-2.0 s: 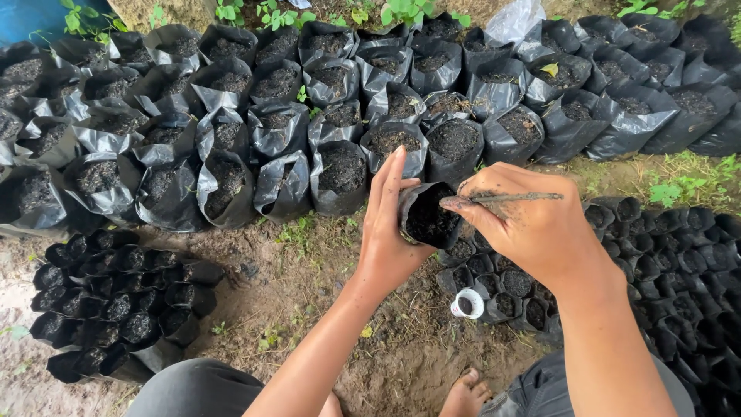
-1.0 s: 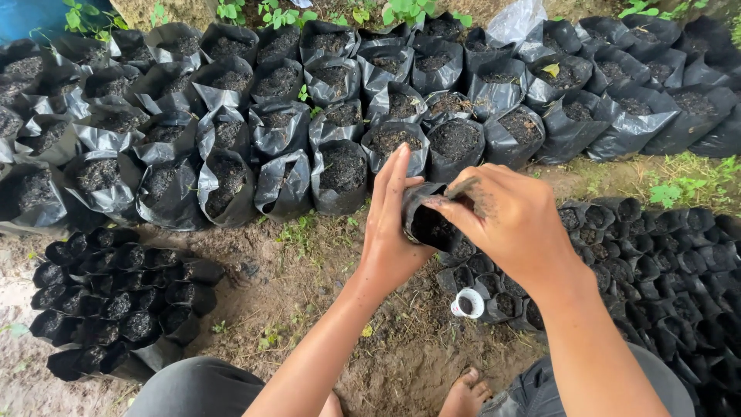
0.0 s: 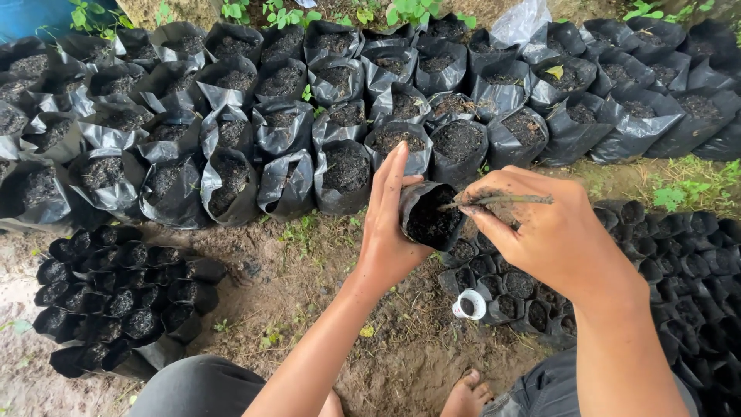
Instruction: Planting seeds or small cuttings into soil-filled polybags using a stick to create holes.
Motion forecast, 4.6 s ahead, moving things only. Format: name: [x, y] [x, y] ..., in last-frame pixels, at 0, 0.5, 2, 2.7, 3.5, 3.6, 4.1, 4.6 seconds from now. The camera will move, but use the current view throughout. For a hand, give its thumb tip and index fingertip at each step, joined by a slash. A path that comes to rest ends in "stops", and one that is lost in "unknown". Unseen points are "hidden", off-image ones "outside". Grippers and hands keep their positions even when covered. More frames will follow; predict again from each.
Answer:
thin wooden stick: [496, 199] [493, 202] [500, 209] [527, 196] [520, 203] [527, 201] [510, 202] [512, 188]
right hand: [475, 214]/[473, 198] [447, 218]/[466, 212] [469, 223]/[467, 206] [476, 217]/[487, 204] [483, 220]/[487, 205] [487, 219]/[493, 202] [474, 220]/[479, 213] [457, 202]/[475, 194]

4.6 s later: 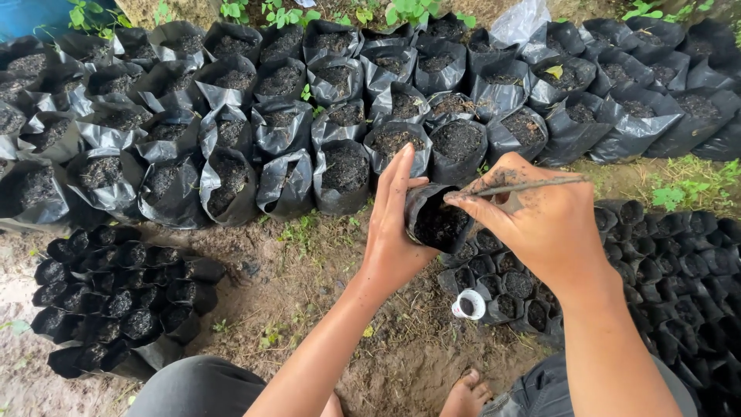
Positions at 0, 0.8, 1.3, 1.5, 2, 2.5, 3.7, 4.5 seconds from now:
thin wooden stick: [514, 188] [514, 194] [514, 181] [518, 194] [532, 195] [501, 208] [508, 196] [505, 190]
right hand: [459, 202]/[477, 194] [466, 201]/[485, 193] [460, 195]/[489, 192] [454, 194]/[484, 205] [481, 194]/[503, 195] [461, 223]/[469, 211] [451, 206]/[482, 200] [466, 211]/[467, 197]

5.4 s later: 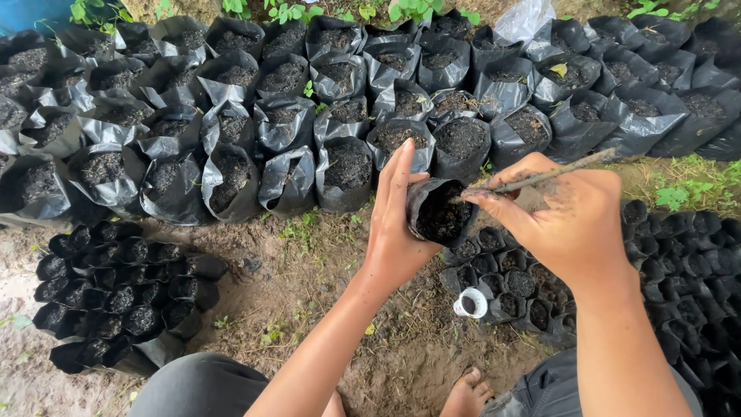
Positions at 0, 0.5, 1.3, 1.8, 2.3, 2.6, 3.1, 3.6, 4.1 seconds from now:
small black soil-filled polybag: [441, 212] [440, 214] [442, 214] [441, 214] [441, 212] [444, 213] [460, 215] [486, 235] [507, 255]
thin wooden stick: [534, 180] [502, 185] [509, 188] [511, 184] [534, 167] [550, 158] [563, 154] [552, 242] [516, 288]
left hand: [454, 223]/[413, 147] [452, 226]/[414, 149] [451, 227]/[416, 148] [452, 226]/[415, 147] [454, 225]/[412, 149] [456, 229]/[416, 146] [468, 230]/[436, 156] [496, 247]/[476, 184] [518, 274]/[506, 204]
right hand: [478, 197]/[496, 186] [459, 209]/[469, 199] [463, 199]/[472, 191] [459, 194]/[476, 191] [475, 194]/[488, 178] [487, 185]/[504, 171] [513, 191]/[530, 178] [547, 254]/[555, 246] [516, 299]/[526, 292]

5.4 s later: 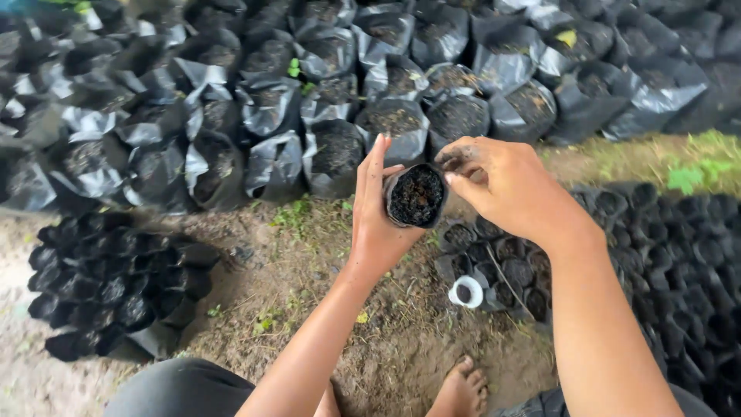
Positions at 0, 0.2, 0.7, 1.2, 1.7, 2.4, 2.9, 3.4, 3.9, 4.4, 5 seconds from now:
small black soil-filled polybag: [416, 196] [377, 192] [372, 191] [368, 210] [387, 212] [396, 212] [398, 211] stops
left hand: [433, 203]/[379, 132] [401, 208]/[333, 137] [394, 215]/[326, 128] [389, 229]/[322, 148] [401, 224]/[348, 147] [407, 225]/[358, 144] [412, 226]/[359, 143] [410, 227]/[363, 147] [415, 227]/[362, 145] stops
right hand: [457, 173]/[444, 163] [424, 182]/[401, 161] [422, 238]/[390, 199] [401, 259]/[380, 208] [416, 262]/[403, 211] [423, 268]/[406, 213] [424, 268]/[413, 220] [422, 271]/[416, 220] [426, 268]/[415, 208] [429, 273]/[421, 216] [431, 265]/[418, 195]

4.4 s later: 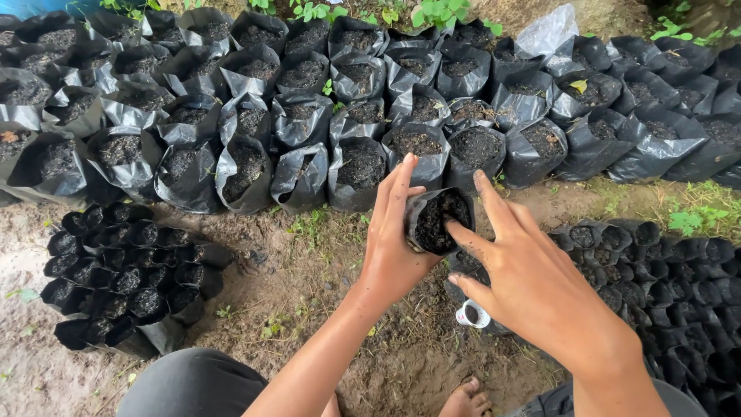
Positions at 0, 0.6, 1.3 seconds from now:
right hand: [460, 283]/[454, 229] [462, 276]/[455, 208] [463, 277]/[459, 214]

